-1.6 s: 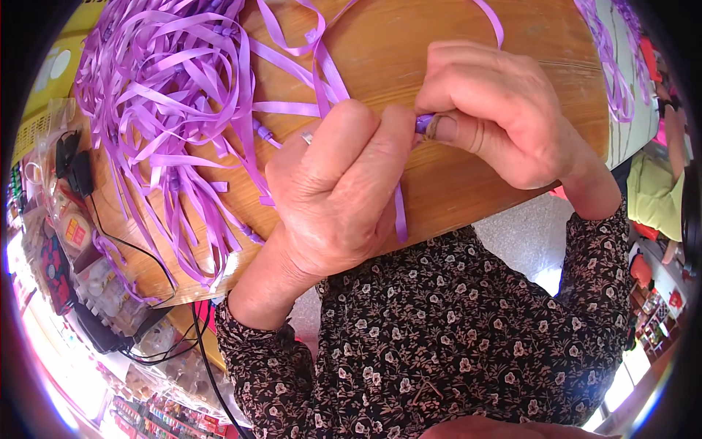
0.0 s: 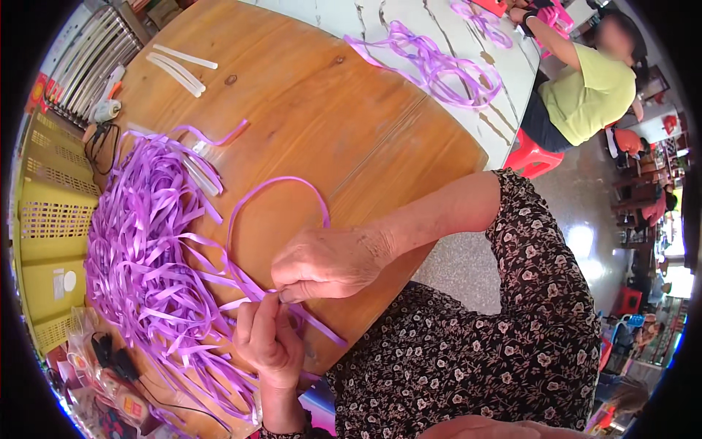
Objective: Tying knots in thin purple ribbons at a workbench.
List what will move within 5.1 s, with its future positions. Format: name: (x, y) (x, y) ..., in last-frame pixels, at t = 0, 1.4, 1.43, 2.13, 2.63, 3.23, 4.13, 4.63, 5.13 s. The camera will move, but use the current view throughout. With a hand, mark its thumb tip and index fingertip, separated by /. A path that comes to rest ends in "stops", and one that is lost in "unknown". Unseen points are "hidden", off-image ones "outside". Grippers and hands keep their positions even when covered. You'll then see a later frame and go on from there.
thin purple ribbon with clasp: (274, 294) (270, 281) (270, 279) (283, 292) (270, 278) (272, 281) (266, 273) (269, 280) (277, 282)
left hand: (273, 303)/(274, 293) (270, 286)/(266, 286) (267, 286)/(264, 286) (251, 287)/(251, 282) (265, 289)/(263, 289) (273, 287)/(267, 286) (256, 290)/(260, 284) (267, 288)/(262, 286) (273, 290)/(270, 284)
right hand: (292, 304)/(301, 286) (277, 283)/(267, 267) (275, 283)/(260, 266) (310, 293)/(304, 277) (286, 272)/(279, 271) (284, 273)/(265, 277) (285, 258)/(265, 260) (283, 271)/(264, 275) (286, 278)/(271, 279)

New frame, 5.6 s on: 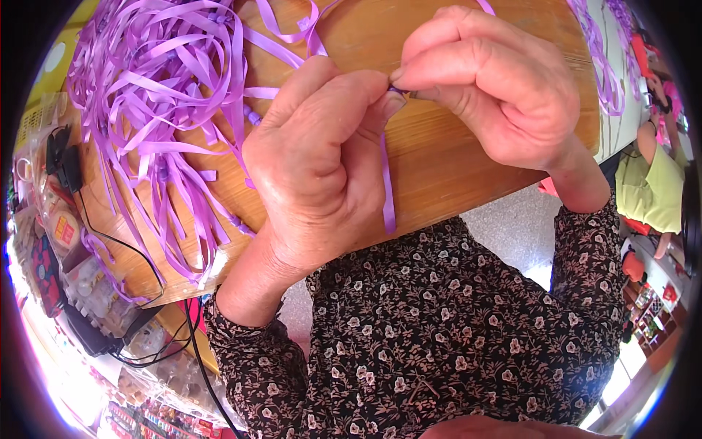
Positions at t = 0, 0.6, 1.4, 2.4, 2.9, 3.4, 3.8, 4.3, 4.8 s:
thin purple ribbon with clasp: (395, 88) (398, 61) (416, 101) (400, 71) (408, 82) (406, 93) (415, 116) (397, 71) (387, 71)
left hand: (374, 97)/(381, 80) (372, 71)/(387, 66) (401, 107)/(402, 87) (362, 87)/(367, 81) (388, 96)/(384, 93) (396, 106)/(389, 95) (393, 128)/(401, 105) (381, 92)/(384, 77) (380, 83)/(371, 72)
right hand: (460, 80)/(423, 62) (454, 72)/(409, 15) (438, 92)/(419, 73) (426, 137)/(410, 61) (435, 92)/(420, 47) (423, 101)/(421, 72) (426, 117)/(424, 109) (420, 85)/(409, 97) (419, 74)/(399, 24)

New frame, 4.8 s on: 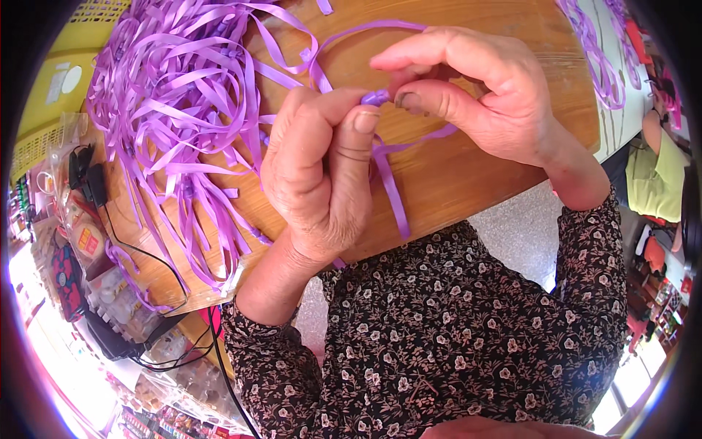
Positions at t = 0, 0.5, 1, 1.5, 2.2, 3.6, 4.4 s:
thin purple ribbon with clasp: (375, 99) (398, 69) (428, 27) (307, 70) (167, 170) outside hidden
left hand: (371, 110)/(362, 102) (368, 103)/(356, 91) (333, 144)/(308, 128) (192, 146)/(194, 139) (70, 337)/(70, 320) (129, 263)/(127, 264) (184, 57)/outside
right hand: (403, 99)/(378, 58) (411, 41)/(390, 4) (419, 39)/(414, 26) (389, 44)/(394, 38) (136, 150)/(125, 145) unknown

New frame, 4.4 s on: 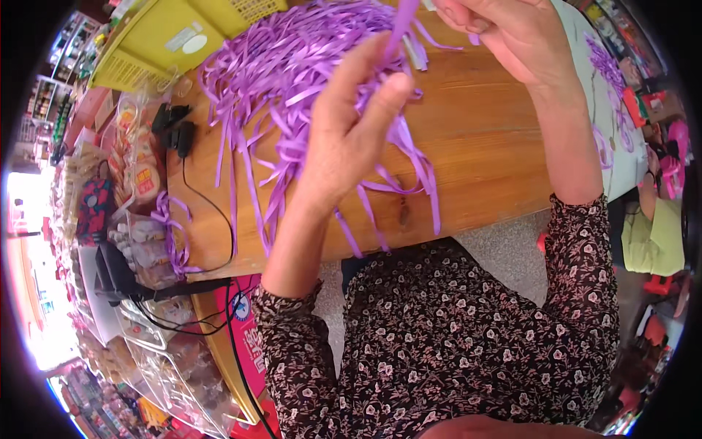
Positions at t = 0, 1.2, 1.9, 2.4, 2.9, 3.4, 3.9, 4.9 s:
thin purple ribbon with clasp: (404, 20) (427, 92) (441, 95) (431, 87) (436, 95) (436, 108) (430, 100) (446, 102)
left hand: (396, 76)/(377, 38) (419, 98)/(422, 93) (424, 94)/(424, 92) (435, 102)/(435, 97) (431, 99)/(434, 99) (431, 106)/(434, 110) (432, 105)/(430, 105) (441, 106)/(445, 100)
right hand: outside (445, 100)/(440, 89) (468, 106)/(449, 97) (444, 105)/(433, 87) (448, 102)/(437, 86) (451, 101)/(446, 95) (453, 103)/(449, 86) (455, 95)/(447, 101)

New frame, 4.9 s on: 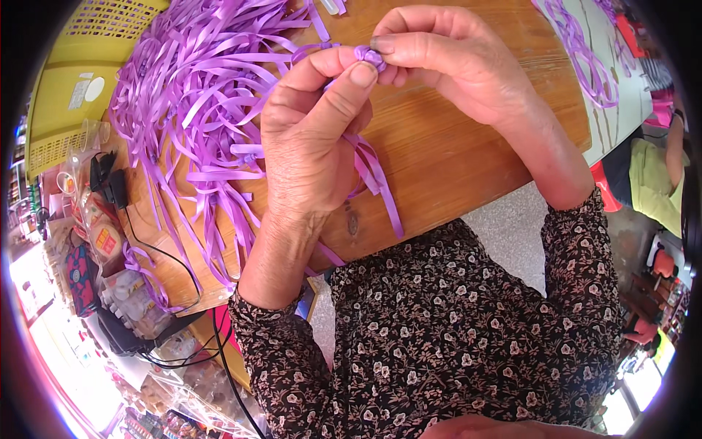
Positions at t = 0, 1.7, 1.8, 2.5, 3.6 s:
thin purple ribbon with clasp: (370, 58) (375, 58) (376, 57) (381, 61) (390, 60)
left hand: (360, 68)/(366, 55) (361, 70)/(366, 60) (359, 71)/(365, 61) (366, 68)/(373, 63) (369, 72)/(376, 68)
right hand: (384, 42)/(374, 53) (407, 68)/(406, 57) (406, 68)/(405, 55) (389, 74)/(369, 30) (406, 49)/(396, 11)

